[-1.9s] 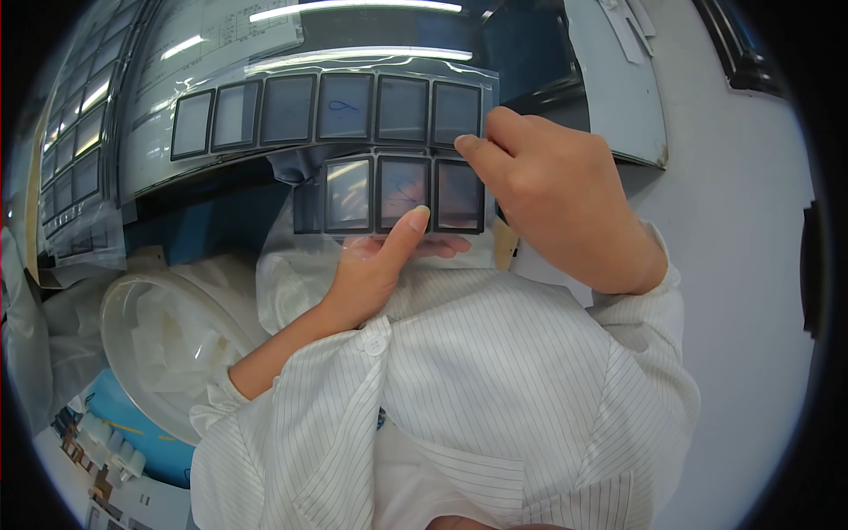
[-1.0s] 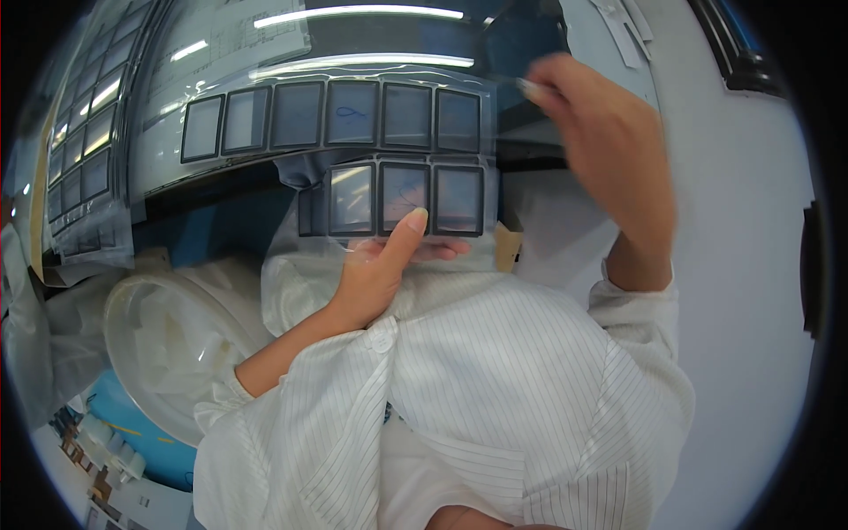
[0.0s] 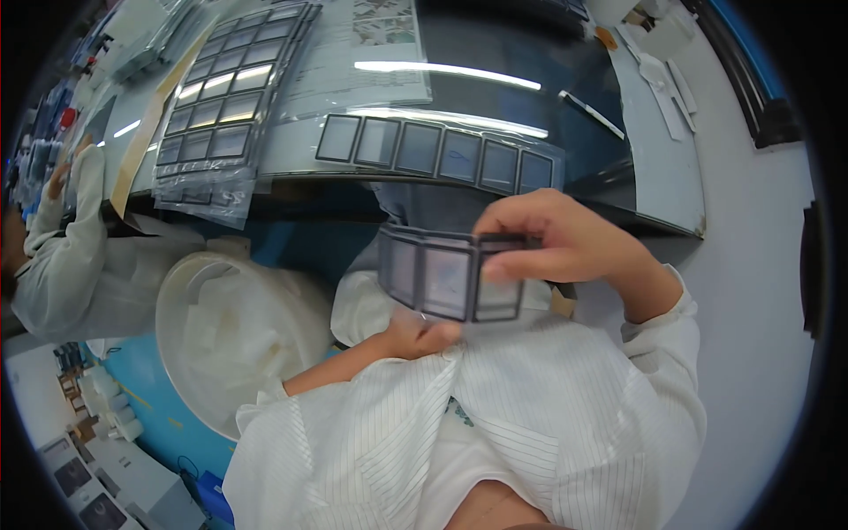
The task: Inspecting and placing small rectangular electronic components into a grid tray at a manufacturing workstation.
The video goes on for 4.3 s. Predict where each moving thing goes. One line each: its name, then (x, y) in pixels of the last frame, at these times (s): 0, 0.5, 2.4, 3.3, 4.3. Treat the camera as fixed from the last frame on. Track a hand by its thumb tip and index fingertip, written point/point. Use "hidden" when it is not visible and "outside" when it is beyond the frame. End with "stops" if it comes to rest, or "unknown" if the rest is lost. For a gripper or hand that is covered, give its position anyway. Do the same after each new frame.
clear strip of six black frames: (439, 151) hidden outside stops
flexible clear strip of black frames: (444, 276) (460, 158) outside stops
clear sheet of eighteen black frames: (223, 90) (223, 90) (223, 90) (223, 90) (201, 40)
left hand: (448, 325)/(456, 294) (351, 148)/(348, 141) outside outside outside
right hand: (490, 281)/(482, 258) (565, 171)/(565, 165) outside (605, 115)/(608, 99) (532, 79)/(528, 61)

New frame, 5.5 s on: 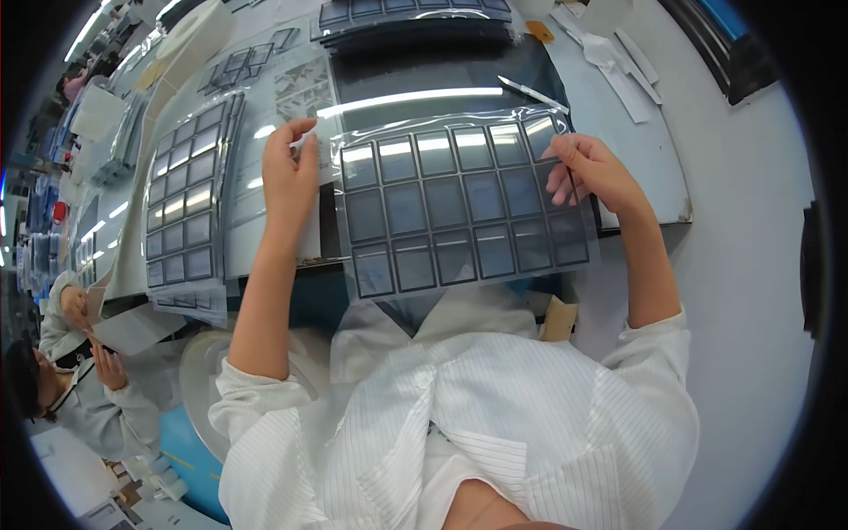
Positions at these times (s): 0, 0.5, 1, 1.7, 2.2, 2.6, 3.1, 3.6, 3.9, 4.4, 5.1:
clear sheet of eighteen black frames: (461, 205) (470, 209) (471, 205) (471, 206) (471, 210) (470, 212) (466, 215) (467, 217) (467, 221) (457, 222) (453, 205)
left hand: (314, 135)/(316, 123) (340, 90)/(342, 93) (374, 116)/(367, 118) (371, 116)/(359, 125) (372, 118)/(356, 129) (374, 122)/(355, 134) (361, 117)/(345, 133) (355, 202)/(350, 225) (331, 200)/(337, 232) (333, 198)/(339, 232) (327, 184)/(333, 215)
right hand: (551, 144)/(549, 164) (551, 132)/(558, 157) (560, 135)/(561, 157) (564, 136)/(563, 156) (563, 139)/(563, 159) (559, 140)/(565, 164) (560, 136)/(564, 165) (567, 141)/(569, 171) (575, 143)/(583, 176) (568, 147)/(579, 183) (562, 142)/(569, 172)

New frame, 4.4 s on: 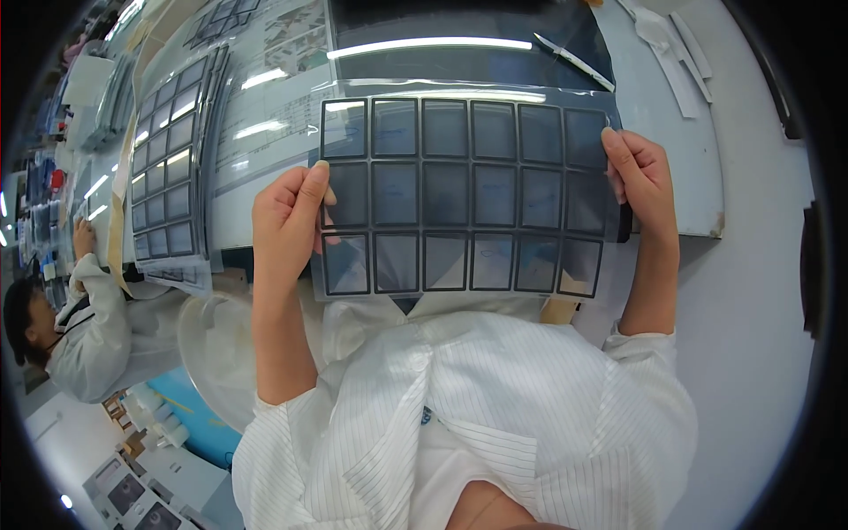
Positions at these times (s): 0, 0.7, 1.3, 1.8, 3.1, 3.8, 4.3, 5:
clear sheet of eighteen black frames: (469, 195) (466, 180) (449, 205) (457, 252) (460, 227) (458, 224) (451, 216) (442, 204)
left hand: (323, 164)/(329, 202) (316, 148)/(324, 182) (278, 169)/(302, 200) (287, 230)/(310, 266) (310, 203)/(318, 246) (302, 189)/(313, 234) (301, 183)/(315, 220) (290, 178)/(307, 207)
right hand: (609, 130)/(615, 172) (602, 122)/(604, 157) (617, 146)/(611, 189) (615, 173)/(619, 218) (516, 124)/(506, 82) (606, 135)/(605, 123) (597, 139)/(598, 119) (598, 141)/(592, 115)

